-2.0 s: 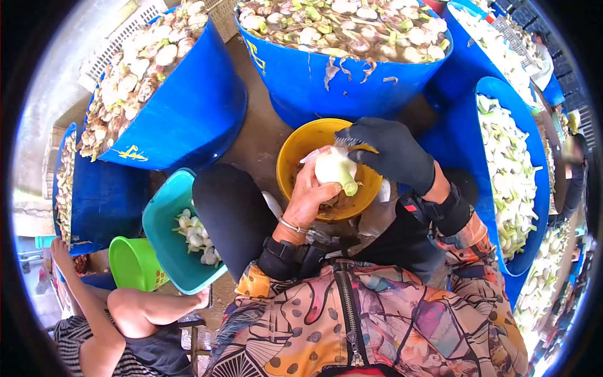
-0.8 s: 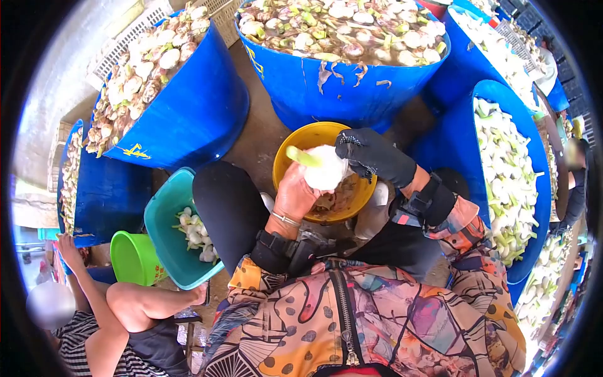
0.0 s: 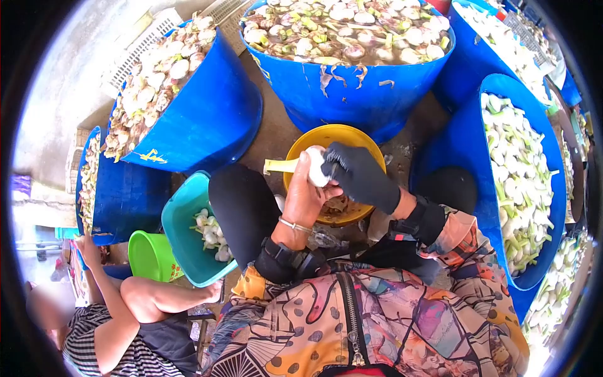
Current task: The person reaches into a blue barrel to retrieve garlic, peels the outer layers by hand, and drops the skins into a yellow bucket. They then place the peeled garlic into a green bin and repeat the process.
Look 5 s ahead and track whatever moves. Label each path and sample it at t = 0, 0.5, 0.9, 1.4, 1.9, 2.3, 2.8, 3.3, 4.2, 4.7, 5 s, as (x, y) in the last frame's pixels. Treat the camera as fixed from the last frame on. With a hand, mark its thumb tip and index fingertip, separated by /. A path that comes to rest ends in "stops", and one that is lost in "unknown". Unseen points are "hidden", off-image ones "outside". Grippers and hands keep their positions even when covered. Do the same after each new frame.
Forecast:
garlic bulb with pale green stalk: (317, 167) (299, 157) (303, 156) (326, 169) (309, 162) (318, 166) (309, 168) (309, 171) (303, 167) (302, 165) (297, 164)
left hand: (301, 153)/(324, 150) (276, 141)/(307, 132) (280, 142)/(303, 134) (315, 153)/(333, 150) (294, 147)/(308, 144) (311, 155)/(316, 147) (290, 151)/(309, 147) (291, 154)/(311, 147) (284, 151)/(305, 147) (284, 151)/(300, 149) (272, 154)/(295, 147)
right hand: (328, 166)/(328, 164) (324, 179)/(324, 174) (337, 153)/(332, 136) (332, 180)/(325, 176) (338, 176)/(340, 156) (332, 166)/(336, 158) (342, 173)/(340, 171) (328, 169)/(323, 153) (330, 169)/(327, 156) (334, 184)/(323, 168) (332, 173)/(327, 161)

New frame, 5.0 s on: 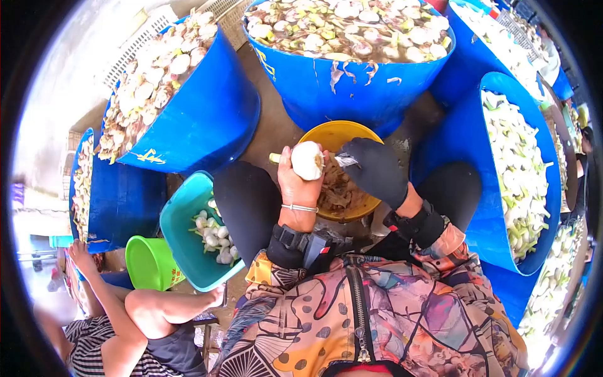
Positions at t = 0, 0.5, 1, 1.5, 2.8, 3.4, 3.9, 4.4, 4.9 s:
garlic bulb with pale green stalk: (307, 160) (318, 167) (304, 159) (522, 84) hidden hidden hidden hidden hidden
garlic bulb with short stalk: hidden hidden hidden hidden (342, 156) (333, 159) (330, 163) (343, 174) (338, 158)
left hand: (282, 150)/(305, 142) (299, 152)/(316, 147) (283, 145)/(299, 142) (332, 153)/(341, 148) (346, 161)/(338, 142) (341, 162)/(328, 143) (306, 155)/(341, 154) (325, 159)/(355, 175) (330, 156)/(338, 151)
right hand: (346, 168)/(341, 156) (333, 175)/(332, 166) (334, 172)/(333, 135) (502, 89)/(494, 70) (361, 128)/(350, 125) (350, 154)/(338, 143) (353, 141)/(345, 134) (353, 158)/(344, 146) (357, 149)/(346, 146)

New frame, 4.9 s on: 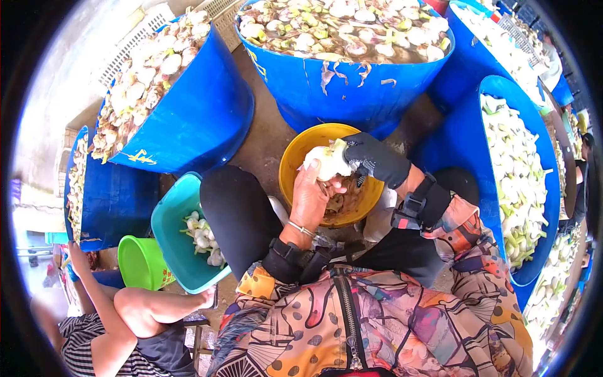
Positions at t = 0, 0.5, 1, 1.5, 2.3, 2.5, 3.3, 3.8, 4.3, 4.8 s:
garlic bulb with short stalk: (327, 162) (317, 164) (307, 161) (328, 169) (306, 167) (303, 169) (324, 174) (302, 164) (331, 149) (339, 164)
left hand: (318, 161)/(327, 155) (304, 163)/(319, 151) (317, 169)/(302, 141) (335, 183)/(324, 148) (286, 172)/(313, 145) (278, 178)/(307, 145) (300, 183)/(321, 154) (282, 171)/(308, 152) (313, 153)/(332, 154) (317, 150)/(338, 159)
right hand: (346, 154)/(336, 150) (355, 155)/(351, 141) (341, 158)/(338, 145) (345, 155)/(346, 149) (375, 129)/(368, 131) (358, 161)/(362, 157) (349, 157)/(345, 158) (349, 155)/(337, 138) (339, 147)/(327, 145) (338, 146)/(343, 147)

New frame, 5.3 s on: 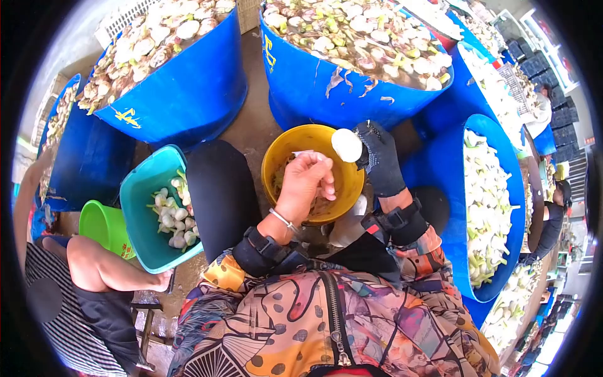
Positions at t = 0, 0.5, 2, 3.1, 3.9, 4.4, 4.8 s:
purple-streaked garlic bulb with long stalk: hidden hidden hidden (309, 154) (312, 160) (314, 167) (315, 165)
left hand: (328, 159)/(327, 163) (331, 166)/(330, 175) (334, 158)/(336, 162) (324, 167)/(304, 139) (326, 173)/(308, 146) (324, 182)/(307, 152) (302, 170)/(325, 160)
right hand: (360, 130)/(356, 134) (358, 139)/(354, 142) (363, 29)/(362, 17) (336, 156)/(325, 144) (334, 163)/(322, 157) (330, 166)/(318, 159) (339, 164)/(325, 157)

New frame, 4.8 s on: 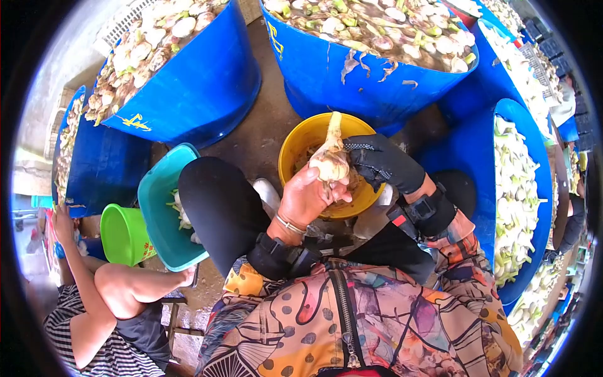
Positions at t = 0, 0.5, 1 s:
purple-streaked garlic bulb with long stalk: (331, 163) (341, 176) (340, 194)
left hand: (315, 171)/(342, 156) (326, 183)/(348, 175) (325, 182)/(350, 192)
right hand: (358, 160)/(343, 152) (348, 162)/(337, 156) (340, 178)/(335, 171)

